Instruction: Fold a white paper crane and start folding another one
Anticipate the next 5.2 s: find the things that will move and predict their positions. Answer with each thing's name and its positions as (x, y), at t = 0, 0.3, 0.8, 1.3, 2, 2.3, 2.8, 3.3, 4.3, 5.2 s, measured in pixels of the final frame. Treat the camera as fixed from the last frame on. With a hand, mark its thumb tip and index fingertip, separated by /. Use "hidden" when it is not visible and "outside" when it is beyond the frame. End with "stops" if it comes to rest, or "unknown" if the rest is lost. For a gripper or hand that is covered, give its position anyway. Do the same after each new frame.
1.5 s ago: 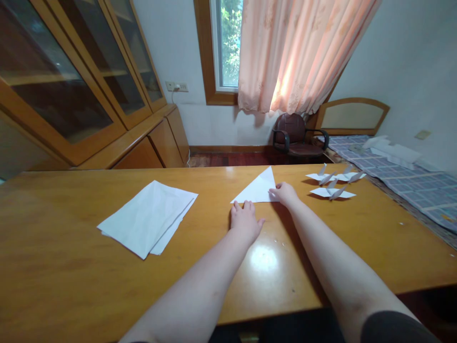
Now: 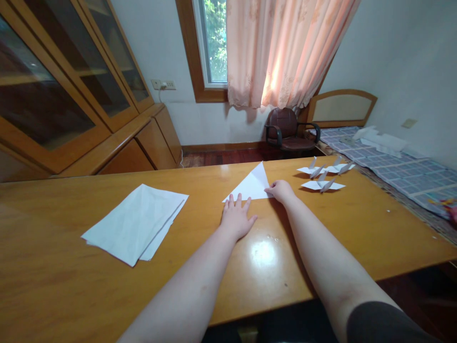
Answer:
right hand: (266, 191)/(270, 192) (266, 191)/(270, 192) (267, 192)/(271, 193) (270, 196)/(271, 195) (270, 197)/(271, 196) (269, 196)/(272, 196) (270, 199)/(274, 198) stops

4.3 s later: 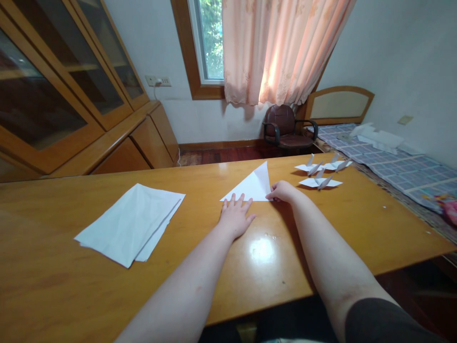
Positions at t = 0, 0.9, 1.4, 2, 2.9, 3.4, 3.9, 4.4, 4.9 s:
right hand: (266, 199)/(272, 197) (267, 199)/(272, 198) (268, 199)/(273, 198) (241, 194)/(238, 191) (241, 191)/(236, 186) (249, 182)/(253, 172) (255, 172)/(262, 165) (255, 173)/(257, 168) (245, 187)/(240, 181)

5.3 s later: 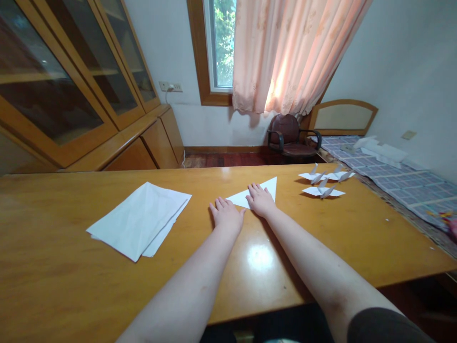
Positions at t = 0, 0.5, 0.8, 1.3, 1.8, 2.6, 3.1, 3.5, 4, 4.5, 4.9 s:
white paper folded into a triangle: (257, 193) (256, 194) (256, 194) (257, 194) (257, 194) (246, 209) (244, 209) (235, 180) (239, 193) stops
left hand: (245, 208)/(228, 198) (249, 210)/(237, 196) (241, 208)/(229, 199) (243, 209)/(231, 194) (249, 211)/(237, 197) (240, 205)/(233, 199) (236, 204)/(235, 201) (235, 195)/(238, 189) (242, 208)/(244, 198) (242, 209)/(244, 198) unknown
right hand: (247, 196)/(249, 185) (247, 195)/(244, 188) (247, 195)/(245, 188) (248, 194)/(245, 189) (247, 197)/(244, 191) (251, 198)/(248, 188) (250, 199)/(246, 189) (258, 190)/(251, 185) (250, 198)/(252, 196) (248, 202)/(250, 204) (253, 200)/(254, 202)

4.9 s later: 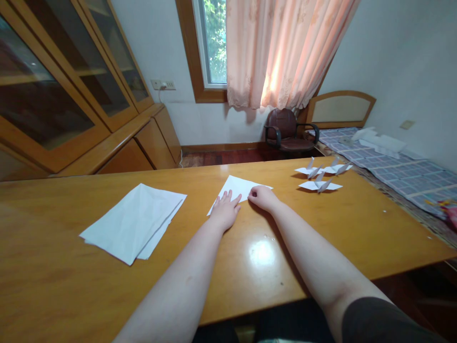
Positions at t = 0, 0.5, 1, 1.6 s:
right hand: (250, 197)/(251, 199) (247, 198)/(249, 201) (257, 195)/(258, 197) (273, 189)/(273, 190)

